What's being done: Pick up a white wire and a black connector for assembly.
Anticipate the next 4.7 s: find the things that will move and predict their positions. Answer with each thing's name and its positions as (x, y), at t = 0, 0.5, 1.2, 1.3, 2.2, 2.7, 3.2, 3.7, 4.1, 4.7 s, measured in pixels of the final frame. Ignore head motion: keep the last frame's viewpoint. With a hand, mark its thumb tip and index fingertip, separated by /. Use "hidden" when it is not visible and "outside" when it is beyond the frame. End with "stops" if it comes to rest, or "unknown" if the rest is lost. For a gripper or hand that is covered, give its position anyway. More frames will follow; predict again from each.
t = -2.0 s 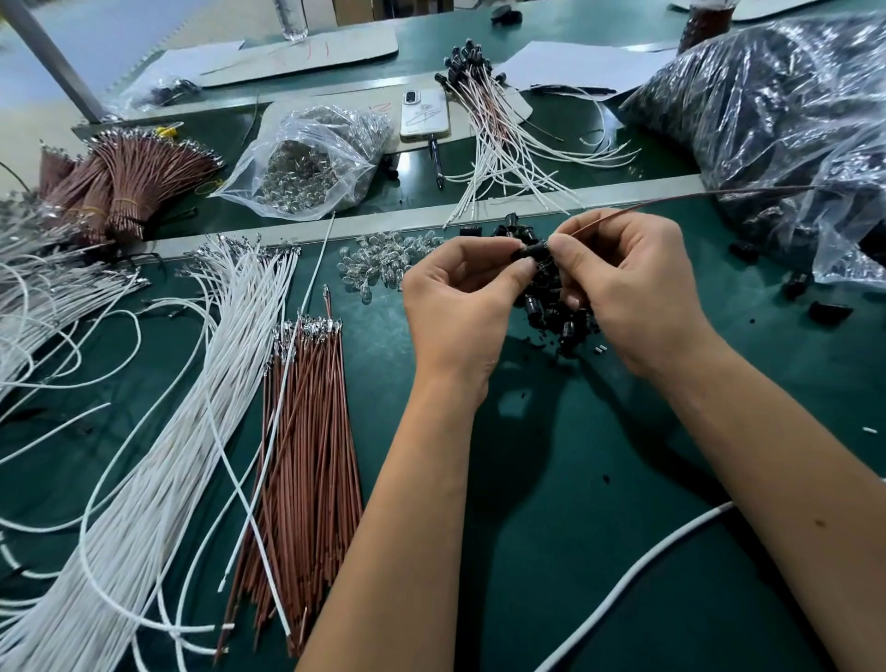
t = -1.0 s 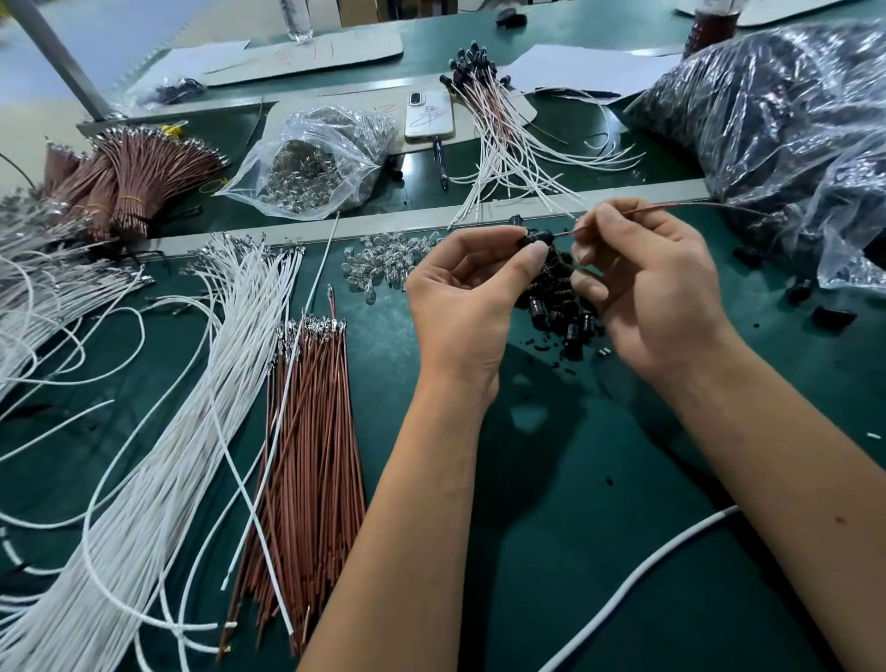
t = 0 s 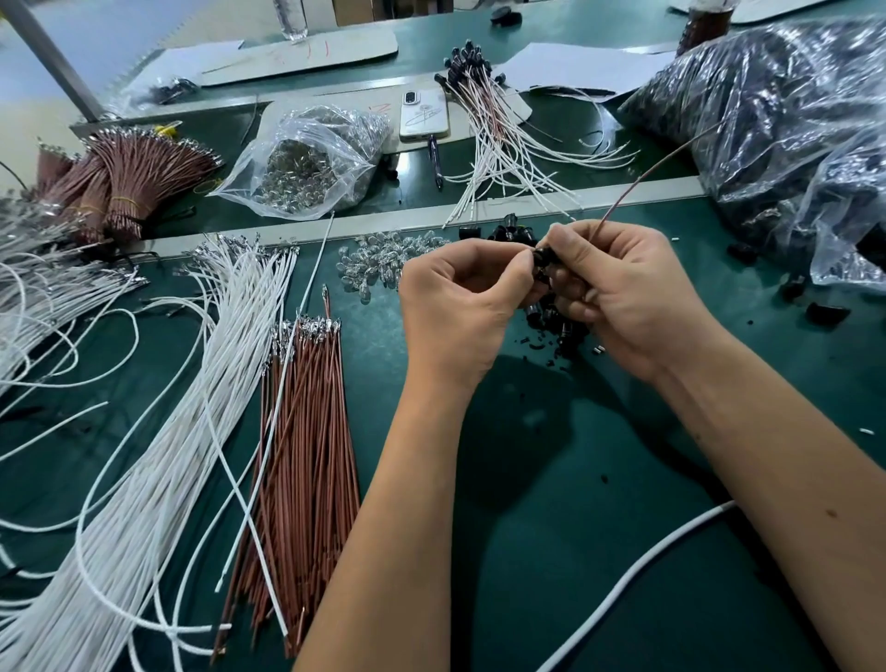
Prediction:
brown wire: (609, 211) (611, 212) (613, 211) (614, 211) (590, 229) (587, 226) (587, 221) (590, 221) (604, 220) (615, 206)
left hand: (526, 260)/(532, 258) (523, 251)/(534, 249) (523, 255)/(532, 258) (523, 259)/(532, 262) (522, 271)/(529, 282) (531, 260)/(535, 274) (531, 252)/(533, 272) (523, 246)/(534, 261) (517, 253)/(505, 266) (443, 232)/(451, 218)
right hand: (553, 231)/(544, 251) (562, 220)/(551, 249) (559, 214)/(561, 253) (559, 215)/(561, 254) (552, 233)/(553, 267) (557, 228)/(546, 263) (560, 224)/(540, 253) (559, 223)/(536, 248) (540, 233)/(538, 258) (544, 246)/(539, 260)

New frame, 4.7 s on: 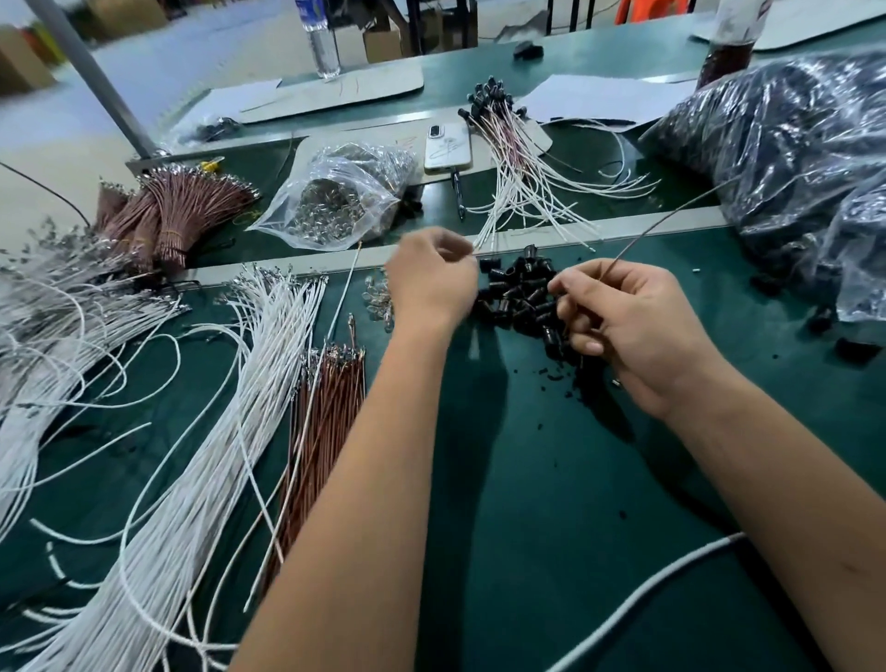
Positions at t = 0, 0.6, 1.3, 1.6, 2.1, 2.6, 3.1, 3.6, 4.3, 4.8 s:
brown wire: (631, 244) (660, 241) (685, 242) (697, 241) (691, 245) (640, 265) (633, 245) (523, 227) (465, 254) (509, 299)
black connector: hidden (464, 275) (536, 306) (537, 304) (550, 303) (547, 306) (568, 303) (528, 269) (476, 263) (498, 270)
left hand: (464, 264)/(472, 251) (477, 271)/(470, 283) (535, 323)/(543, 294) (528, 322)/(532, 305) (535, 324)/(542, 305) (535, 314)/(548, 296) (555, 317)/(549, 304) (530, 289)/(531, 255) (488, 278)/(486, 252) (500, 286)/(503, 259)
right hand: (562, 280)/(557, 295) (565, 280)/(573, 277) (566, 270)/(581, 266) (575, 264)/(591, 260) (560, 275)/(578, 274) (552, 283)/(562, 294) (585, 248)/(544, 281) (536, 296)/(535, 296) (527, 338)/(541, 351) (519, 346)/(534, 353)

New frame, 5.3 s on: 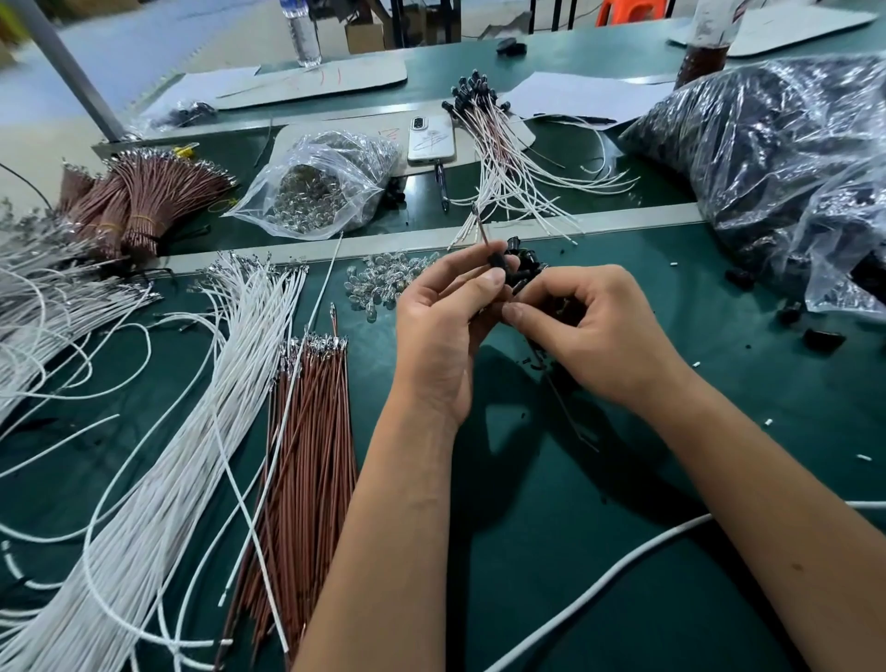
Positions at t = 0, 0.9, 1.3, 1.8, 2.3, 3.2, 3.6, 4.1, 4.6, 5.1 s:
brown wire: (521, 326) (533, 349) (546, 364) (541, 369) (546, 370) (544, 364) (553, 368) (553, 351) (586, 377) (597, 376)
black connector: (498, 265) (497, 256) (489, 255) (489, 257) (489, 253) (487, 251) (486, 253) (483, 248) (524, 258) (531, 267)
left hand: (499, 284)/(505, 254) (501, 273)/(494, 253) (485, 272)/(488, 251) (487, 269)/(484, 253) (497, 271)/(487, 248) (497, 273)/(487, 250) (495, 273)/(486, 251) (498, 274)/(485, 251) (528, 291)/(522, 262) (540, 304)/(531, 262)
right hand: (504, 311)/(517, 328) (504, 311)/(512, 328) (507, 316)/(522, 338) (501, 322)/(522, 339) (505, 319)/(523, 334) (510, 317)/(516, 334) (514, 317)/(519, 334) (517, 303)/(518, 319) (514, 298)/(515, 304) (523, 289)/(523, 287)

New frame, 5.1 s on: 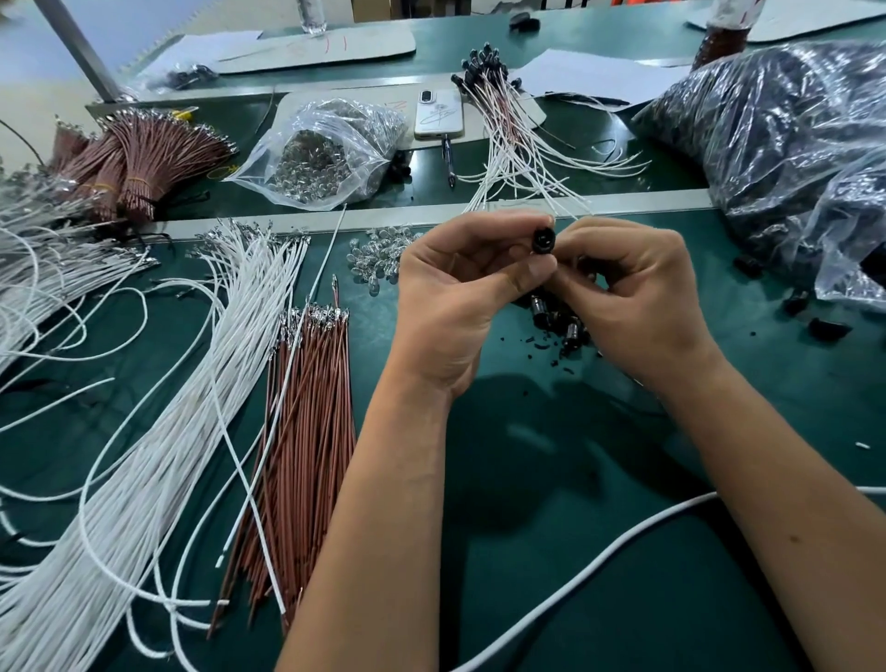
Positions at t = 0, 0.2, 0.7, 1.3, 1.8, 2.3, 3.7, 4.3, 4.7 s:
brown wire: (604, 355) (587, 340) (586, 339) (578, 329) (591, 274) (600, 267) (587, 269) (510, 243) (252, 342)
black connector: (543, 240) (543, 242) (539, 234) (542, 241) (517, 242) (517, 235) (550, 245) (460, 170) (229, 207)
left hand: (550, 279)/(544, 234) (548, 283)/(543, 237) (547, 269)/(535, 220) (555, 274)/(541, 234) (538, 262)/(527, 248) (537, 250)/(532, 237) (567, 269)/(548, 239) (477, 191)/(482, 179) (241, 210)/(251, 221)
right hand: (532, 264)/(532, 262) (537, 261)/(533, 256) (531, 257)/(527, 257) (533, 264)/(526, 276) (533, 260)/(530, 264) (539, 249)/(538, 262) (559, 250)/(546, 259) (503, 240)/(505, 238) (331, 267)/(357, 295)

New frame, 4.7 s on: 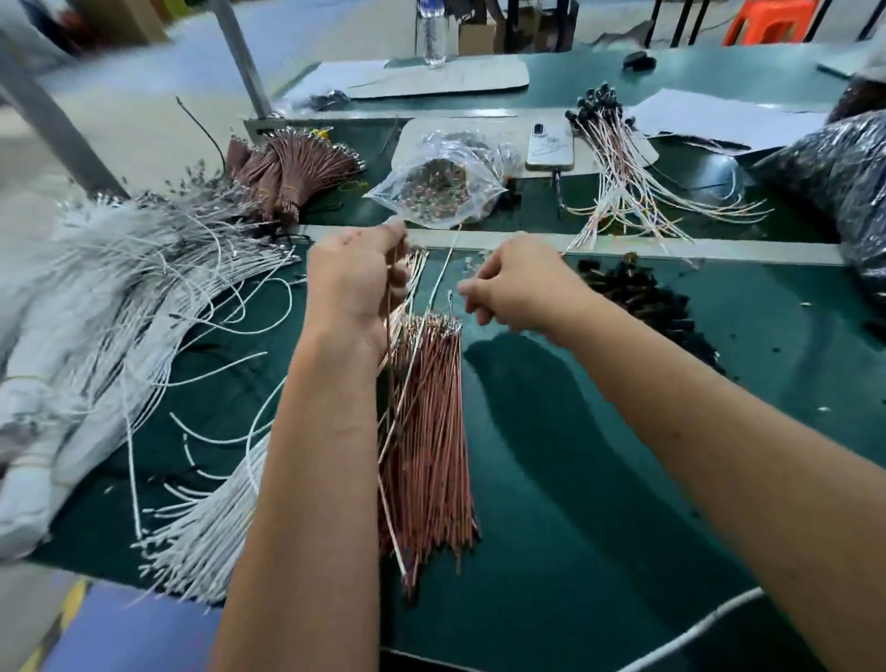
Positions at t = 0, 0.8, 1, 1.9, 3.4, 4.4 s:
brown wire: (389, 339) (457, 355) (585, 383) (622, 438) (599, 473) (575, 444)
black connector: (392, 224) (515, 243) (583, 232) (641, 325) (673, 341) (675, 340)
thin white wire: (414, 353) (548, 207) (626, 232) (844, 205) (855, 263) (854, 265)
left hand: (400, 228)/(406, 238) (536, 264)/(514, 252) (604, 241)/(590, 242) (649, 354)/(654, 323) (665, 341)/(667, 334) (666, 348)/(668, 335)
right hand: (456, 282)/(473, 309) (575, 144)/(572, 166) (633, 235)/(628, 288) (729, 266)/(735, 256) (700, 311)/(688, 302) (690, 316)/(694, 310)

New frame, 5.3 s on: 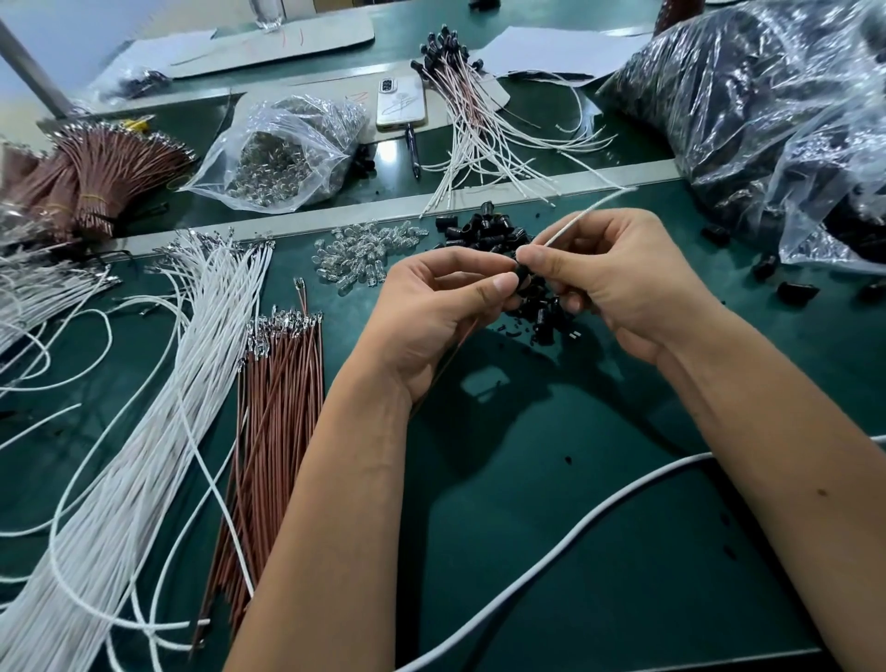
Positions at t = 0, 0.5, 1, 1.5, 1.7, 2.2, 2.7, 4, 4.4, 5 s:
brown wire: (436, 377) (447, 368) (449, 365) (459, 370) (484, 374) (491, 381) (477, 390) (479, 371) (477, 374) (461, 374)
black connector: (521, 276) (528, 276) (482, 221) (460, 214) (462, 211) (455, 231) (475, 237) (498, 237) (498, 237) (502, 222)
thin white wire: (623, 191) (625, 185) (515, 150) (450, 192) (466, 222) (499, 374) (477, 425) (477, 507) (472, 503) (464, 489)
left hand: (516, 289)/(513, 272) (526, 291)/(514, 275) (481, 248)/(470, 220) (459, 231)/(458, 212) (460, 229)/(462, 210) (456, 243)/(453, 227) (470, 245)/(466, 232) (511, 272)/(482, 219) (513, 273)/(478, 219) (520, 262)/(485, 212)
right hand: (519, 256)/(532, 258) (536, 215)/(520, 246) (495, 243)/(503, 267) (481, 320)/(499, 342) (483, 332)/(494, 353) (472, 308)/(482, 342) (472, 266)/(484, 301) (496, 267)/(499, 270) (496, 256)/(498, 260) (485, 271)/(511, 275)

